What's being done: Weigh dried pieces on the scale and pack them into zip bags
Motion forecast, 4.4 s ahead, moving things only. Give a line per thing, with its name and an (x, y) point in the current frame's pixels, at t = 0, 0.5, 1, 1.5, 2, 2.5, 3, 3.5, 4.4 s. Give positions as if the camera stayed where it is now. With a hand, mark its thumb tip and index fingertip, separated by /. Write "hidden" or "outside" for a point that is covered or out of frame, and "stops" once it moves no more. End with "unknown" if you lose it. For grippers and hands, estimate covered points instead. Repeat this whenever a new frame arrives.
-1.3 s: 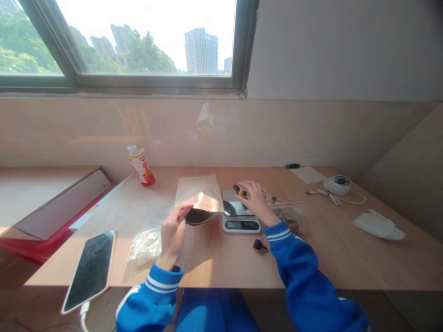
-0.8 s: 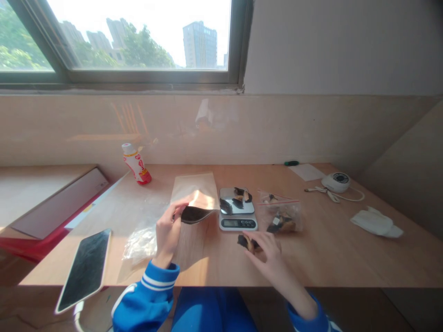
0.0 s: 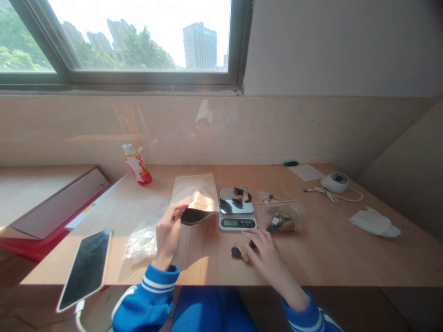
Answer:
clear zip bag with red seal: (141, 241) (141, 241) (141, 241) (141, 241) (153, 240) (149, 226) (146, 238) (157, 236) (170, 241)
small dark dried piece: (253, 244) (257, 237) (247, 205) (247, 205) (247, 205) (247, 205) hidden hidden hidden
tan and black dried piece: (239, 253) (239, 253) (239, 253) (238, 251) (261, 251) (261, 251) (261, 251) (249, 224) (232, 186)
dark wedge-shaped dried piece: (239, 191) (239, 191) (239, 191) (239, 191) (239, 191) (239, 191) (238, 188) (221, 244) (225, 254)
left hand: (183, 212)/(188, 207) (182, 210)/(187, 206) (183, 209)/(187, 205) (168, 222)/(173, 212) (159, 231)/(161, 230) (159, 228)/(160, 222) (163, 240)/(163, 236) (167, 241)/(168, 236) (178, 245)/(179, 239)
right hand: (249, 243)/(242, 234) (256, 236)/(249, 235) (263, 229)/(256, 225) (250, 255)/(244, 244) (264, 254)/(258, 243) (257, 225)/(251, 217) (236, 190)/(236, 187) (221, 247)/(214, 241) (231, 189)/(228, 184)

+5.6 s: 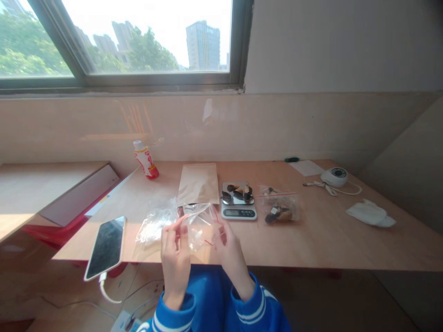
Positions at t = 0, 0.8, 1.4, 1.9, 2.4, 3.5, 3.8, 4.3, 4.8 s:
clear zip bag with red seal: (199, 228) (207, 197) (217, 203) (218, 199) (215, 207) (222, 217) (223, 212) (229, 212) (233, 214)
bunch of dark dried slices: (239, 195) (239, 195) (245, 188) (228, 192) (219, 204) (222, 194) (225, 204) (230, 221) (233, 220)
left hand: (185, 228)/(186, 218) (192, 198)/(190, 191) (204, 203)/(204, 198) (208, 203)/(207, 195) (200, 206)/(200, 200) (212, 215)/(208, 207) (207, 212)/(204, 203) (208, 208)/(201, 201) (208, 206)/(212, 207)
right hand: (215, 228)/(212, 221) (241, 198)/(243, 184) (243, 191)/(244, 184) (219, 206)/(213, 180) (224, 185)/(226, 174) (211, 193)/(216, 185) (228, 201)/(226, 186) (243, 212)/(245, 208) (253, 206)/(244, 206)

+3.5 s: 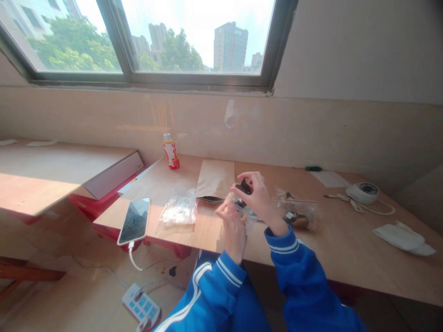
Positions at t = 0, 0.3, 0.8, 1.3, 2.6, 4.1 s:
clear zip bag with red seal: (239, 210) (242, 205) (248, 206) (251, 209) (251, 216) (248, 221)
bunch of dark dried slices: (244, 188) (246, 198) (249, 214) (251, 214) (253, 221) (250, 226)
left hand: (231, 206)/(226, 200) (228, 203)/(224, 195) (228, 200)/(222, 193) (229, 197)/(232, 200) (224, 203)/(226, 204) (232, 208)/(230, 208)
right hand: (234, 186)/(239, 180) (251, 194)/(249, 181) (263, 208)/(264, 204) (272, 204)/(262, 203) (283, 208)/(276, 210) (269, 209)/(263, 208)

